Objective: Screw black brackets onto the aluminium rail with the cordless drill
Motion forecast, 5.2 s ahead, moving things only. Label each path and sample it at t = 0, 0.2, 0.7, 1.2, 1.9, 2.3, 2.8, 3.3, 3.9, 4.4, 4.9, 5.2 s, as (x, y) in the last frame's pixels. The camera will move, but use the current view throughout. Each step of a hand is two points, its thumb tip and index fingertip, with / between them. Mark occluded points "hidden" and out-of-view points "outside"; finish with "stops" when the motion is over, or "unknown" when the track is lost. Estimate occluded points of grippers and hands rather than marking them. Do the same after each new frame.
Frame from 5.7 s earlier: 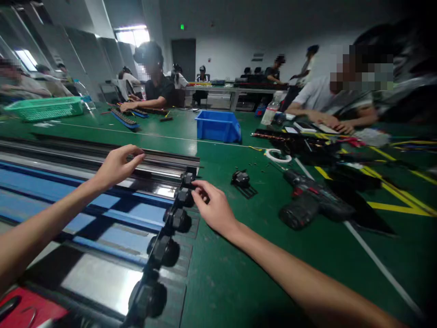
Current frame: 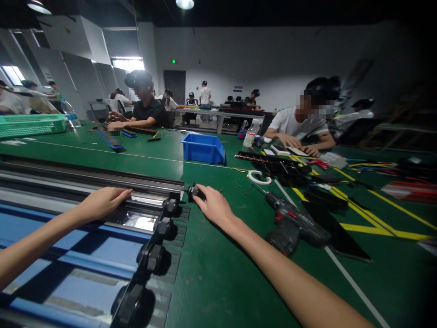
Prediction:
left hand: (132, 192)/(129, 198) (134, 193)/(130, 197) (178, 185)/(172, 193) (175, 187)/(168, 195) stops
right hand: (197, 197)/(197, 187) (194, 198)/(195, 186) (191, 202)/(191, 185) (194, 203)/(191, 188) (201, 198)/(197, 184) (228, 199)/(219, 192) (234, 197)/(229, 194) (259, 178)/(254, 175) (252, 191)/(248, 183) (254, 191)/(252, 189) (256, 189)/(252, 183) (254, 188)/(252, 184)

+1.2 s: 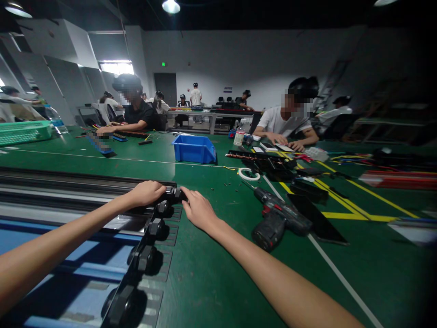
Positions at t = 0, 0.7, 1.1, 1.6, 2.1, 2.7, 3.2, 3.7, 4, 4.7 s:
right hand: (185, 202)/(181, 188) (191, 197)/(187, 183) (218, 197)/(210, 190) (224, 194)/(219, 192) (247, 174)/(242, 172) (242, 187)/(237, 180) (244, 187)/(241, 186) (245, 186)/(241, 179) (244, 184)/(241, 180) (240, 174)/(241, 174)

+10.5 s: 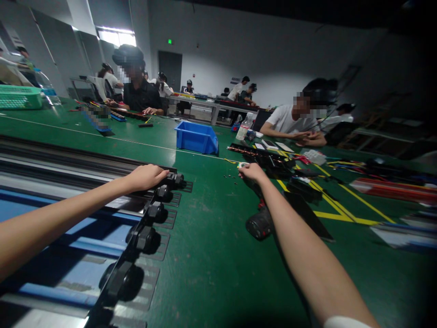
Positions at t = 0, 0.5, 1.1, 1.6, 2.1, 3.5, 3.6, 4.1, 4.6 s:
black and red cordless drill: (264, 211) (264, 211) (264, 211) (264, 211) (267, 208) (275, 205) (277, 198) (262, 200) (254, 200)
right hand: (239, 170)/(239, 174) (239, 171)/(240, 175) (240, 171)/(241, 175) (240, 169)/(242, 174) (262, 181)/(268, 190) (276, 205)/(275, 221) (281, 201)/(272, 208) (272, 198)/(258, 196) (262, 198)/(250, 193)

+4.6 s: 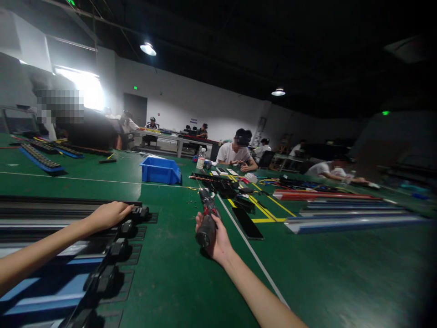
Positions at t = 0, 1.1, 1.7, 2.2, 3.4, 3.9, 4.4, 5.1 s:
black and red cordless drill: (208, 219) (199, 221) (190, 212) (191, 215) stops
left hand: (133, 207)/(128, 214) (134, 207)/(126, 215) (140, 205)/(131, 213) (141, 212)/(129, 219) (140, 212)/(130, 218) (140, 212)/(131, 217) (137, 206)/(137, 201) (134, 209)/(139, 208)
right hand: (211, 215)/(204, 213) (195, 219)/(188, 215) (190, 203)/(183, 208) (191, 204)/(181, 211) (186, 213)/(182, 217) (189, 211)/(184, 214) (191, 211)/(181, 214) (189, 213)/(177, 216)

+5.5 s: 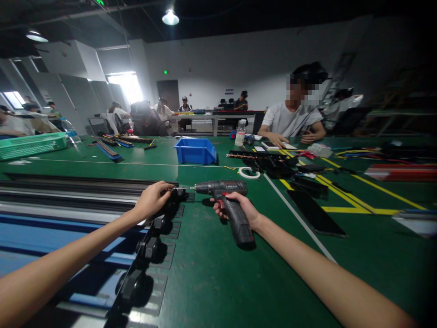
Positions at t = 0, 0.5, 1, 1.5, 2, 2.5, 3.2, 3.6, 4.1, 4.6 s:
left hand: (171, 191)/(176, 188) (176, 194)/(174, 193) (177, 194)/(172, 195) (176, 193)/(171, 197) (176, 194)/(170, 197) (176, 194)/(170, 196) (176, 194)/(171, 196) (176, 194)/(170, 197) (176, 194)/(172, 195) (176, 191)/(169, 198)

